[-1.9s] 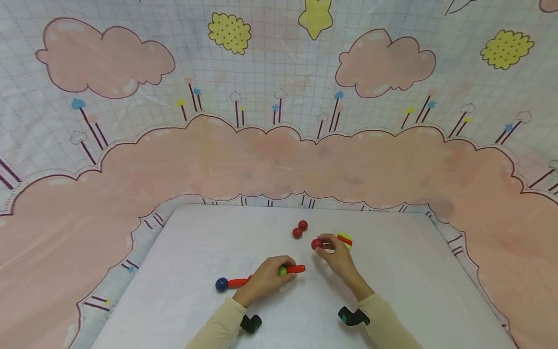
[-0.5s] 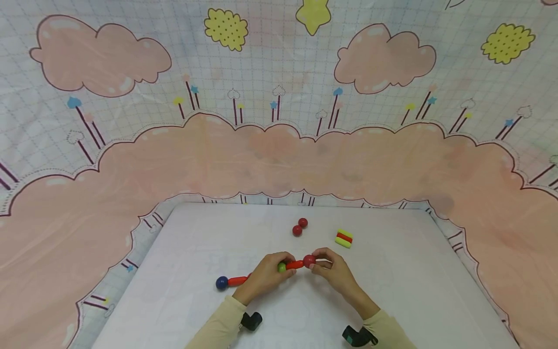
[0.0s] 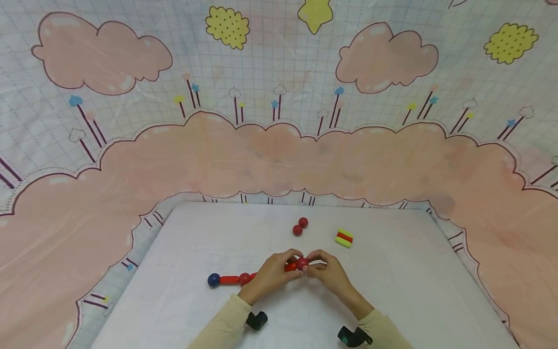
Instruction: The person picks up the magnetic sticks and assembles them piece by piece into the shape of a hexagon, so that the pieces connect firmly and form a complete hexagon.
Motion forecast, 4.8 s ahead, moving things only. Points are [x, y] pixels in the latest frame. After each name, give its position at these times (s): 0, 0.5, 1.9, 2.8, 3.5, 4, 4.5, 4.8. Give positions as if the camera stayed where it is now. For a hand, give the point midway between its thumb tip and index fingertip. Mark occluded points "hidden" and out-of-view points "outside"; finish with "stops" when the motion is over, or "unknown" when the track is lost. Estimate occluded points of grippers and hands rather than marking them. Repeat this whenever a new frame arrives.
yellow-green magnetic stick: [344, 242] [344, 242] [344, 242] [343, 241] [343, 242] [341, 244] [337, 243] [332, 244]
right hand: [299, 262] [309, 259] [339, 240] [342, 243] [341, 246] [341, 246] [337, 245] [333, 247]

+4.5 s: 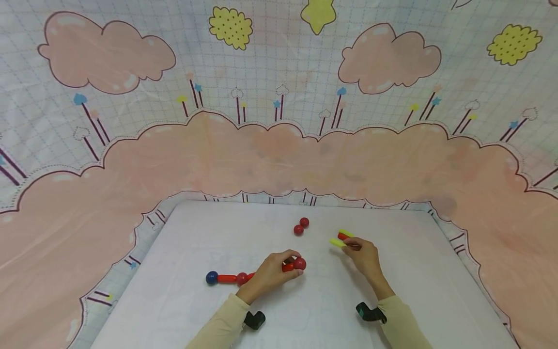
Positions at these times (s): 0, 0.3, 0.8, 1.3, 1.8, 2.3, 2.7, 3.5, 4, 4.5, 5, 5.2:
red magnetic ball: [300, 264] [300, 264] [300, 264] [300, 264] [301, 264] [300, 264] [300, 265] [290, 271] stops
yellow-green magnetic stick: [338, 243] [333, 244] [327, 251] [321, 257] [315, 260] [315, 259] [315, 260] [304, 270] stops
right hand: [338, 245] [334, 247] [328, 253] [321, 258] [315, 259] [315, 258] [314, 259] [305, 268] [306, 255] [307, 234] [304, 222] [303, 221]

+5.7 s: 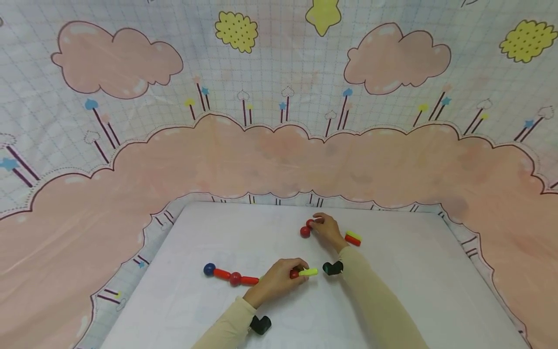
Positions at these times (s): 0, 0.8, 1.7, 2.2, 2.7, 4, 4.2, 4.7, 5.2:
red magnetic ball: [310, 224] [313, 220] [313, 220] [314, 228] [315, 239] [319, 261] [321, 262] [322, 266] [322, 267]
right hand: [306, 221] [308, 217] [308, 216] [310, 225] [311, 236] [313, 259] [315, 260] stops

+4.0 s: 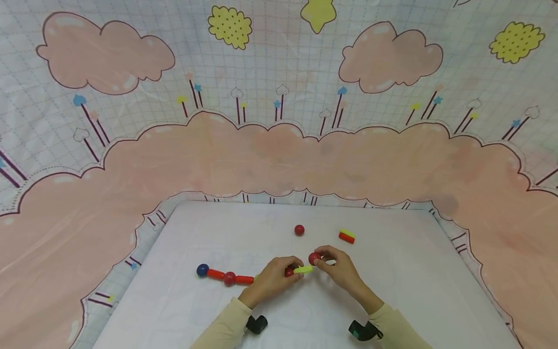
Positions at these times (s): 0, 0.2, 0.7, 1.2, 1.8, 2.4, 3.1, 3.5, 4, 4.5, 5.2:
right hand: [308, 257] [310, 258] [310, 262] [310, 262] [317, 256] [340, 243] [346, 239] [346, 239] [345, 241] stops

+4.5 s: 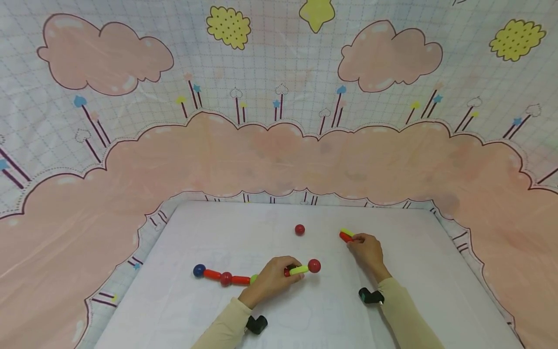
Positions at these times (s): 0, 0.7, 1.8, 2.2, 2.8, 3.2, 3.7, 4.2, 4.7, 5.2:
chain of red magnetic sticks with blue, red and green balls: [242, 280] [241, 281] [242, 281] [242, 280] [242, 280] [242, 280] [237, 277] [264, 277] [255, 273] [257, 271]
red magnetic ball: [287, 272] [286, 272] [287, 272] [287, 270] [287, 271] [287, 271] [285, 264] [292, 265] [298, 262] [299, 260]
yellow-green magnetic stick: [299, 269] [299, 269] [299, 269] [299, 268] [299, 268] [299, 268] [300, 264] [307, 259] [312, 257] [313, 255]
red magnetic ball: [314, 266] [314, 265] [314, 264] [315, 263] [314, 263] [314, 263] [315, 259] [321, 255] [325, 252] [327, 250]
red magnetic stick: [346, 238] [345, 239] [337, 248] [333, 255] [330, 260] [331, 260] [330, 255] [336, 250] [340, 248] [341, 247]
right hand: [345, 242] [345, 244] [337, 249] [332, 254] [328, 258] [324, 259] [325, 253] [331, 248] [335, 246] [336, 245]

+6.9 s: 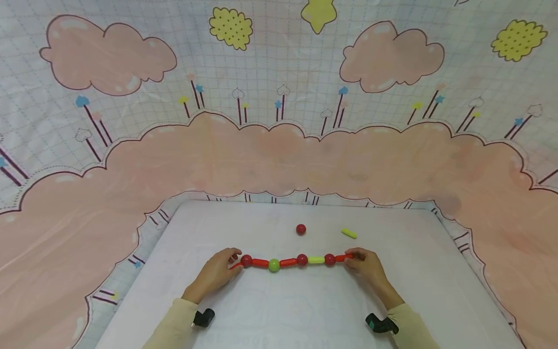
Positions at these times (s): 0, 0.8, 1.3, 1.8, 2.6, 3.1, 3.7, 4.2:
chain of red magnetic sticks with blue, red and green balls: [261, 264] [260, 263] [260, 263] [258, 264] [256, 264] [256, 265] [253, 276] [252, 282]
red magnetic ball: [302, 260] [302, 259] [301, 256] [299, 255] [290, 252] [287, 250] [285, 251] [280, 254]
yellow-green magnetic stick: [316, 260] [316, 260] [315, 257] [312, 255] [304, 253] [301, 252] [298, 252] [294, 254]
red magnetic ball: [330, 260] [330, 260] [329, 258] [326, 256] [317, 255] [315, 254] [312, 253] [308, 255]
red magnetic stick: [344, 258] [343, 260] [342, 259] [340, 259] [331, 258] [327, 258] [325, 257] [320, 258]
left hand: [237, 262] [247, 261] [248, 264] [246, 266] [250, 266] [254, 260] [257, 258] [256, 265]
right hand: [340, 258] [340, 261] [339, 259] [337, 259] [328, 258] [324, 258] [322, 257] [318, 258]

